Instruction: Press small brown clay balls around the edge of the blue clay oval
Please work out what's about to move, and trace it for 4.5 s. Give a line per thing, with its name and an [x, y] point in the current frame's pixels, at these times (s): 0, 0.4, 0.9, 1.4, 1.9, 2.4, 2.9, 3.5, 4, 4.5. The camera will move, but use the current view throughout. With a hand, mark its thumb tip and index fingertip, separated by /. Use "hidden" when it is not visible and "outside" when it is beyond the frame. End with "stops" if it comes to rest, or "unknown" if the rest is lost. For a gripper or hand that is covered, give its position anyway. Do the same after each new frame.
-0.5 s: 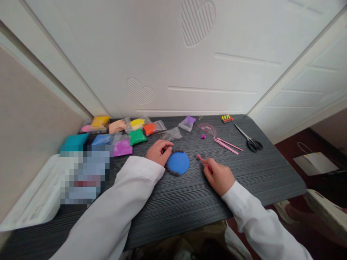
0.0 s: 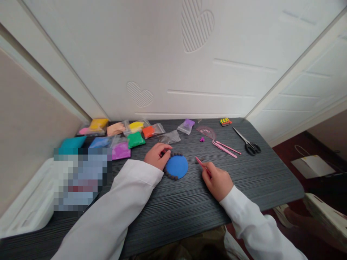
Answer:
pink plastic clay knife: [202, 165] [202, 165] [202, 167] [202, 169] [203, 172] [215, 160] [218, 162] stops
small brown clay piece: hidden hidden hidden [198, 167] [198, 167] [198, 167] [198, 167] [202, 166] [197, 174] [198, 168]
right hand: [205, 171]/[202, 167] [204, 171]/[202, 167] [204, 172]/[203, 170] [204, 172]/[204, 172] [210, 178]/[207, 178] [217, 163]/[215, 159] [201, 175]/[200, 171] [204, 169]/[206, 167] [198, 180]/[198, 173] [201, 172]/[200, 169]

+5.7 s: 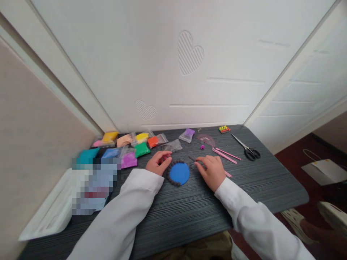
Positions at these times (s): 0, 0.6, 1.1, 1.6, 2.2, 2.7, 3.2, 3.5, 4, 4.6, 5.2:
short brown clay roll: [192, 160] [173, 159] [173, 159] [172, 159] [171, 159] [166, 154] stops
left hand: [171, 158]/[171, 153] [171, 160]/[169, 158] [171, 159]/[169, 157] [172, 162]/[170, 157] [172, 161]/[169, 157] [167, 156]/[165, 153] stops
right hand: [196, 163]/[195, 161] [173, 163]/[172, 159] [174, 162]/[172, 160] [174, 163]/[173, 160] [175, 164]/[175, 165] [188, 152]/[188, 152] [194, 146]/[193, 145] [195, 147]/[194, 141] [197, 147]/[198, 145] [195, 147]/[194, 142] [196, 143]/[195, 145]

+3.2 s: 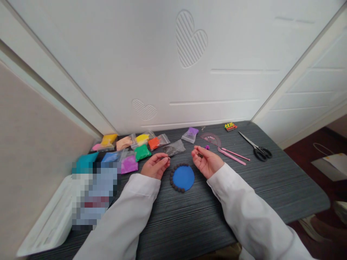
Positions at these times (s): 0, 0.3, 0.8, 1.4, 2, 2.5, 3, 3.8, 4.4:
short brown clay roll: [169, 159] [169, 158] [168, 159] [168, 157] [168, 157] [168, 157] [174, 162] [177, 165] [170, 161]
small brown clay piece: [197, 152] [199, 152] [202, 151] hidden hidden hidden [184, 160] [180, 166] [186, 159]
left hand: [169, 159]/[166, 156] [169, 159]/[167, 156] [168, 159]/[166, 156] [167, 159]/[166, 155] [168, 159]/[166, 155] [168, 159]/[166, 156] [174, 166]/[173, 160] [178, 170]/[175, 165] [172, 163]/[168, 160]
right hand: [198, 148]/[198, 147] [200, 149]/[199, 142] [203, 149]/[203, 147] [200, 149]/[199, 143] [202, 145]/[200, 147] [206, 142]/[201, 147] [185, 162]/[183, 157] [182, 169]/[175, 164] [188, 159]/[186, 157]

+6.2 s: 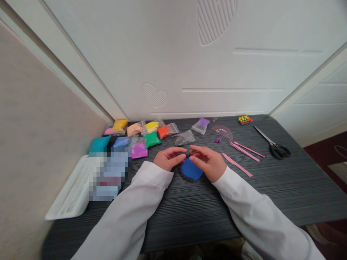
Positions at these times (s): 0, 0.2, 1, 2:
short brown clay roll: [187, 153] [188, 154] [179, 148] [189, 157]
left hand: [186, 157]/[186, 151] [189, 159]/[188, 153] [180, 151]/[178, 146] [191, 162]/[188, 157]
right hand: [192, 159]/[189, 147] [192, 159]/[188, 152] [204, 149]/[203, 148] [193, 161]/[190, 159]

